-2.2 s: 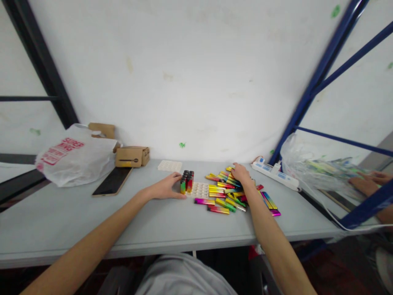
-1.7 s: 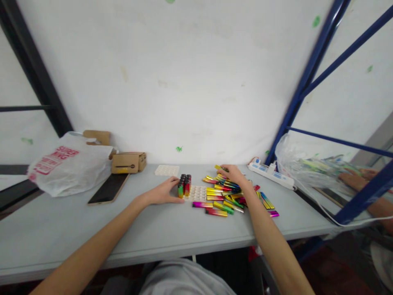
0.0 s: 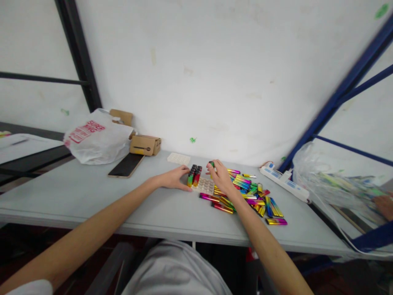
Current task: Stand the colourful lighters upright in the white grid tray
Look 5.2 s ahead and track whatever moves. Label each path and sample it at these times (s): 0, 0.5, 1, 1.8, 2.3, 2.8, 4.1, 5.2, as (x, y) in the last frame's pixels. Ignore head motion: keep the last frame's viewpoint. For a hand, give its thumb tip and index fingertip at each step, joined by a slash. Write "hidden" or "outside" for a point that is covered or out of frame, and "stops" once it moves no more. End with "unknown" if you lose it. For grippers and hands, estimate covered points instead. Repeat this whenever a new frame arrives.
green and gold lighter: (211, 166) (195, 179) stops
red and gold lighter: hidden hidden hidden (215, 166) (213, 166) (216, 170) (205, 171) (205, 173)
right hand: (208, 164)/(209, 170) (193, 183)/(200, 186) (210, 168)/(210, 174) (215, 164)/(214, 166) (213, 161)/(211, 171) (214, 160)/(214, 174) (202, 172)/(205, 170) (218, 180)/(218, 180)

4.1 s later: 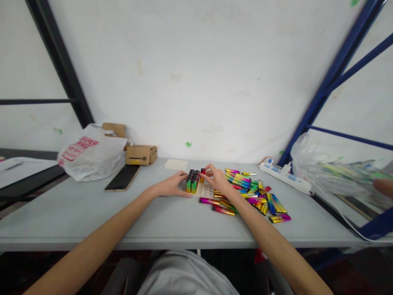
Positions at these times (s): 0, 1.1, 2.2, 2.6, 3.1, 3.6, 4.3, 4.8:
silver and gold lighter: hidden (218, 181) (212, 172) (210, 175) (212, 176) (203, 182) stops
right hand: (200, 175)/(204, 173) (218, 182)/(218, 182) (210, 164)/(209, 176) (208, 168)/(213, 180) (206, 167)/(207, 173) (201, 175)/(207, 175) (198, 179)/(204, 178) (221, 181)/(222, 182)

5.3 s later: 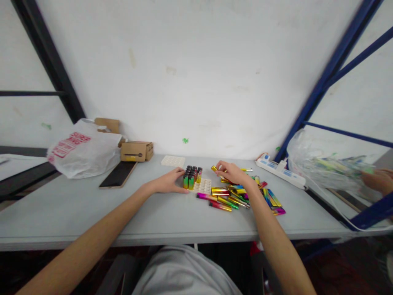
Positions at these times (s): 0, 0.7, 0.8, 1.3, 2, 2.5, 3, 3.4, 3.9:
silver and gold lighter: (217, 169) (214, 164) (214, 163) (206, 168) (199, 177) (198, 179) (192, 174) (192, 174) (199, 179)
magenta and gold lighter: (206, 197) (206, 197) (206, 197) (206, 197) (206, 197) (206, 197) (200, 196) (205, 170) (211, 167)
right hand: (216, 173)/(216, 172) (211, 159)/(212, 168) (209, 160)/(216, 170) (203, 165)/(207, 172) (194, 178)/(203, 183) (209, 199)/(211, 192) (202, 198)/(203, 195) (205, 173)/(202, 164) (203, 164)/(209, 174)

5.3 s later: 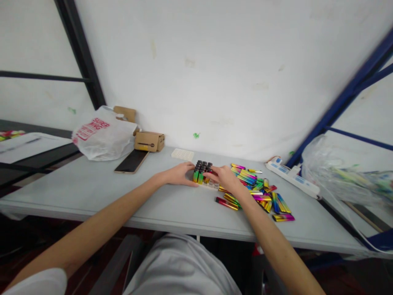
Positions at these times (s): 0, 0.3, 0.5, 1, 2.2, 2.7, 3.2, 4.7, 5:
red and gold lighter: (227, 204) (227, 204) (227, 204) (224, 202) (225, 165) (217, 166) (207, 177) stops
right hand: (203, 175)/(210, 177) (202, 176)/(209, 178) (204, 175)/(216, 180) (221, 204)/(221, 201) (219, 161)/(224, 172) (214, 166)/(214, 170) (206, 178)/(212, 179) (230, 170)/(229, 170) (229, 173)/(232, 171)

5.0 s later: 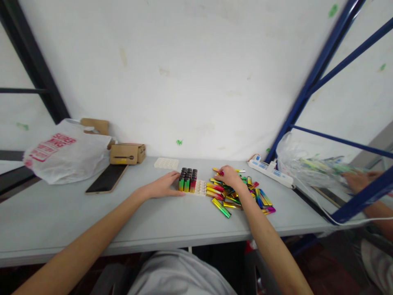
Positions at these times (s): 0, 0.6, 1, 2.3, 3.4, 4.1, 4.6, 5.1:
magenta and gold lighter: (218, 171) (216, 168) (211, 167) (206, 170) (209, 167) (197, 179) stops
right hand: (215, 177)/(218, 175) (212, 169)/(213, 169) (214, 158)/(215, 163) (205, 167)/(203, 171) (203, 167)/(204, 174) (195, 182)/(198, 182) (205, 174)/(203, 175) (211, 170)/(214, 172)

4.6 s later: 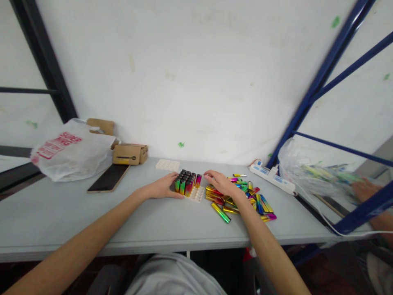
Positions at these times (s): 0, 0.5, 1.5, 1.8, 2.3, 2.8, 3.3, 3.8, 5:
magenta and gold lighter: hidden (215, 173) (213, 169) (215, 171) (209, 172) (201, 179) (197, 183) stops
magenta and gold lighter: hidden hidden hidden hidden hidden hidden hidden (227, 181) (216, 171)
right hand: (205, 177)/(204, 177) (212, 172)/(215, 175) (212, 160)/(212, 174) (214, 166)/(217, 176) (209, 163)/(204, 173) (202, 173)/(206, 175) (196, 187)/(202, 188) (225, 178)/(222, 180) (213, 165)/(211, 170)

